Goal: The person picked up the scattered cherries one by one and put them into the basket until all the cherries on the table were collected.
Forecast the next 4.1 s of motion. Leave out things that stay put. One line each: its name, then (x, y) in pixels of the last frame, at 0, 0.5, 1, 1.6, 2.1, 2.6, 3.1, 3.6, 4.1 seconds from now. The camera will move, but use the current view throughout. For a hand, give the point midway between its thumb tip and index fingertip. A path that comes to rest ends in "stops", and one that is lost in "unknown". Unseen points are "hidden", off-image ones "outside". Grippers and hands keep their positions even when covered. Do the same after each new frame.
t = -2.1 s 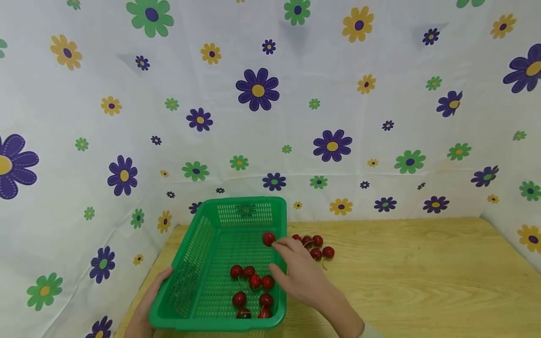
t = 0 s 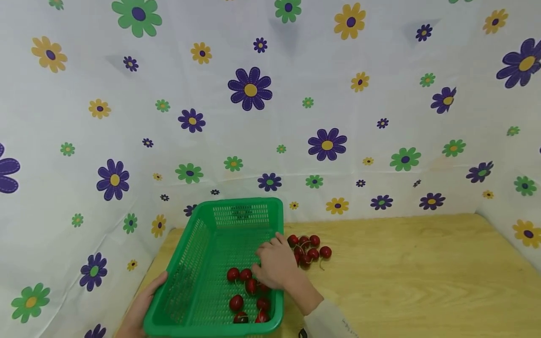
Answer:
right hand: (248, 252) (247, 249) (290, 243) (305, 258) (309, 268) (310, 271) (310, 272) (310, 272) (306, 271)

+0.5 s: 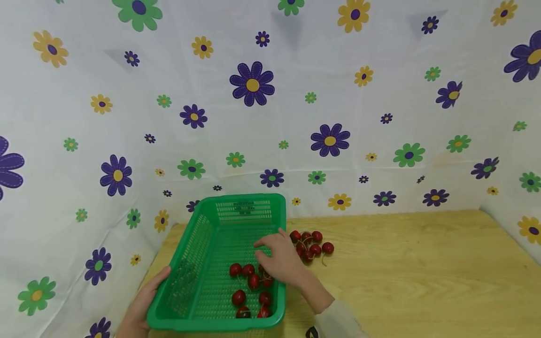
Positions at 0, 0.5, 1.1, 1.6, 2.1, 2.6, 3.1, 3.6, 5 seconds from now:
right hand: (249, 244) (292, 239) (307, 254) (311, 264) (312, 267) (312, 268) (312, 268) (308, 267) (309, 245)

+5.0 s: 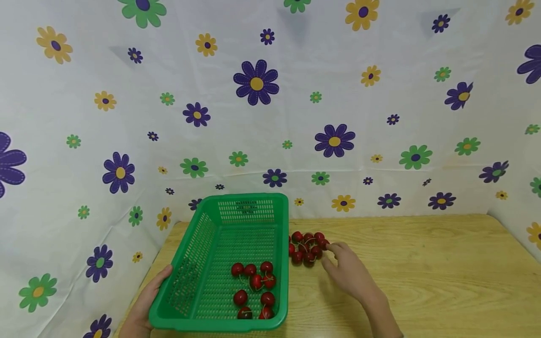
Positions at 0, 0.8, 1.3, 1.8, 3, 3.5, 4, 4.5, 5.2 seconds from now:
red cherry: (325, 244) (285, 240) (256, 240) (252, 246) stops
right hand: (311, 247) (281, 249) (251, 248) (247, 251) (246, 252) (246, 248) (252, 242) (255, 240) (269, 246)

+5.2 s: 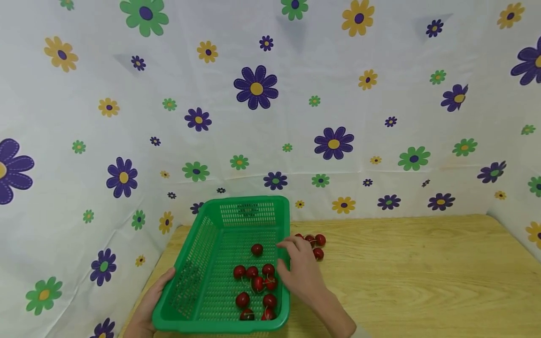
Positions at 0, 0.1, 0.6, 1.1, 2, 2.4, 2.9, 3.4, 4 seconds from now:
right hand: (270, 248) (272, 248) (296, 244) (313, 257) (314, 279) (313, 279) (312, 270) (304, 260) (289, 252)

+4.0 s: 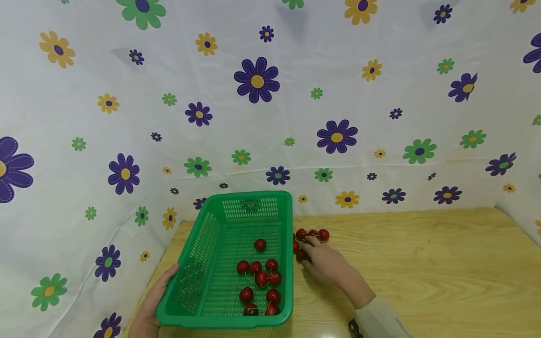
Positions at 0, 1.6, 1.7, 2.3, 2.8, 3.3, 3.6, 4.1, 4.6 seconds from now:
red cherry: hidden (304, 216) (305, 207) (262, 228) (259, 244) hidden hidden hidden (252, 255)
right hand: (292, 247) (287, 221) (283, 222) (247, 247) (248, 257) (248, 258) (248, 257) (246, 258) (247, 263)

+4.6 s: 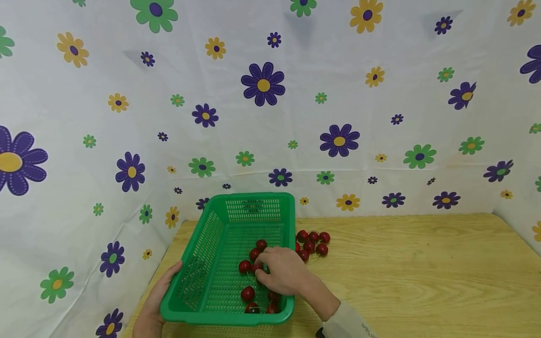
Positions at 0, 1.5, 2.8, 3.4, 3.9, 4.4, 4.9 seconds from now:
right hand: (249, 263) (269, 263) (318, 249) (323, 254) (316, 258) (303, 256) (301, 253)

